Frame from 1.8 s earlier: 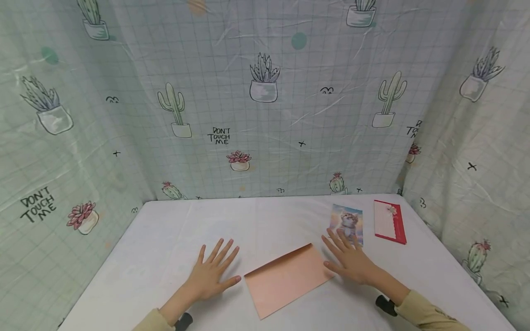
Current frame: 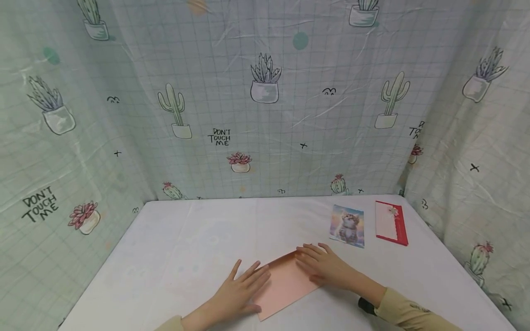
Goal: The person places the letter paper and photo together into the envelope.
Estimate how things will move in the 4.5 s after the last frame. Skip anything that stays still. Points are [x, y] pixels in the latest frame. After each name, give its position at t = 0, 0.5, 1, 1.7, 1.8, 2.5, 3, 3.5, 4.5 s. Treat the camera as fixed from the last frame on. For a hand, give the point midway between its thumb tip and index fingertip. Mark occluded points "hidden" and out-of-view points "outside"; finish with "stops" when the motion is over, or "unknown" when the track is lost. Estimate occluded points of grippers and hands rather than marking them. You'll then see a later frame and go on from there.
right hand: [301, 269] [302, 271] [300, 269] [294, 261] [293, 261] [288, 260] [287, 261] [288, 260] [320, 240]

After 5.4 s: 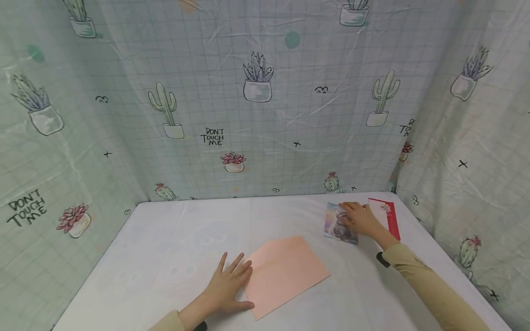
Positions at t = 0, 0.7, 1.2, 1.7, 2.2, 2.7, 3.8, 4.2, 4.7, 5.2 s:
cat photo: [341, 223] [341, 223] [341, 223] [340, 224] [340, 224] [340, 225] [342, 229] [342, 232] [342, 229] [326, 231]
right hand: [339, 213] [340, 204] [339, 207] [336, 212] [336, 213] [338, 213] [353, 212] [357, 215] [359, 216] [344, 218]

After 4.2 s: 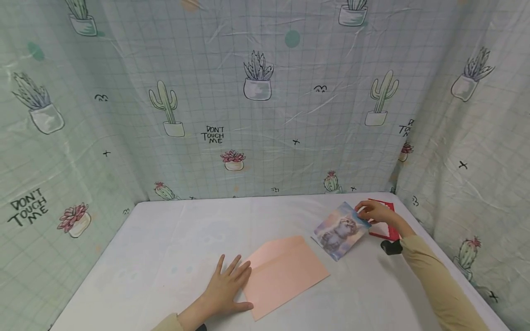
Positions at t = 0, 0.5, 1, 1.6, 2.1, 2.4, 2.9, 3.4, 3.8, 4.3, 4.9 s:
cat photo: [341, 231] [341, 228] [324, 229] [307, 226] [297, 227] [293, 231] [292, 226] [289, 232] [288, 233] [284, 238] [278, 246]
right hand: [356, 215] [358, 216] [343, 218] [324, 212] [313, 212] [308, 212] [307, 207] [300, 209] [299, 211] [294, 216] [289, 222]

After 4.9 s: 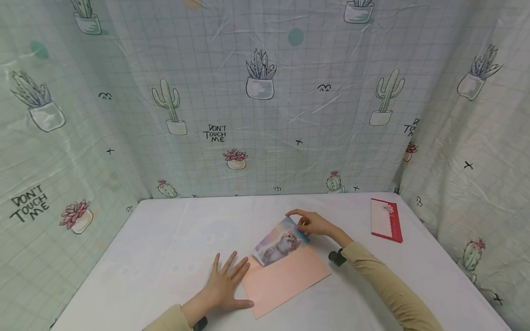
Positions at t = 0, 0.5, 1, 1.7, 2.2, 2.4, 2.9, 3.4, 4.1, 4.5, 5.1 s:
cat photo: [279, 245] [277, 248] [276, 252] [279, 255] [280, 258] [280, 258] [279, 259] [280, 259] [279, 260] [275, 263] [271, 265]
right hand: [290, 222] [288, 226] [287, 232] [290, 234] [290, 238] [290, 239] [291, 244] [296, 245] [290, 253] [279, 261] [273, 264]

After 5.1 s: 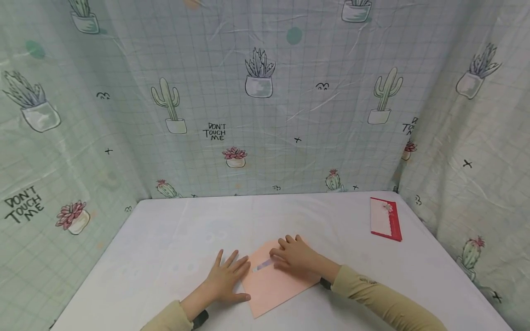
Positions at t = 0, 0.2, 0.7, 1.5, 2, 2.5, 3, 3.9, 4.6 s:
cat photo: [269, 263] [270, 263] [274, 261] [280, 258] stops
right hand: [272, 262] [273, 263] [281, 263] [286, 266] [293, 266] [305, 258] [323, 249] [362, 219] [377, 209]

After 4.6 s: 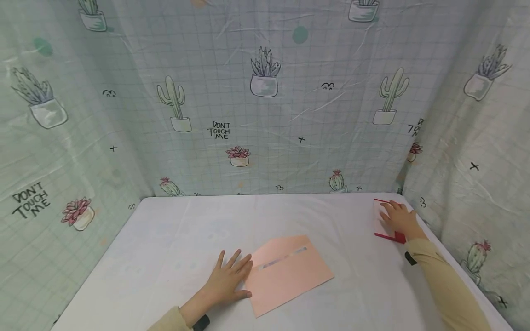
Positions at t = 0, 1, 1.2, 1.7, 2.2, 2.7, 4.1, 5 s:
red-bordered letter paper: [388, 222] [388, 222] [388, 222] [390, 221] [393, 222] [396, 221] [341, 200] [324, 213]
right hand: [381, 210] [376, 216] [374, 217] [375, 222] [376, 221] [376, 223] [353, 185] [345, 201]

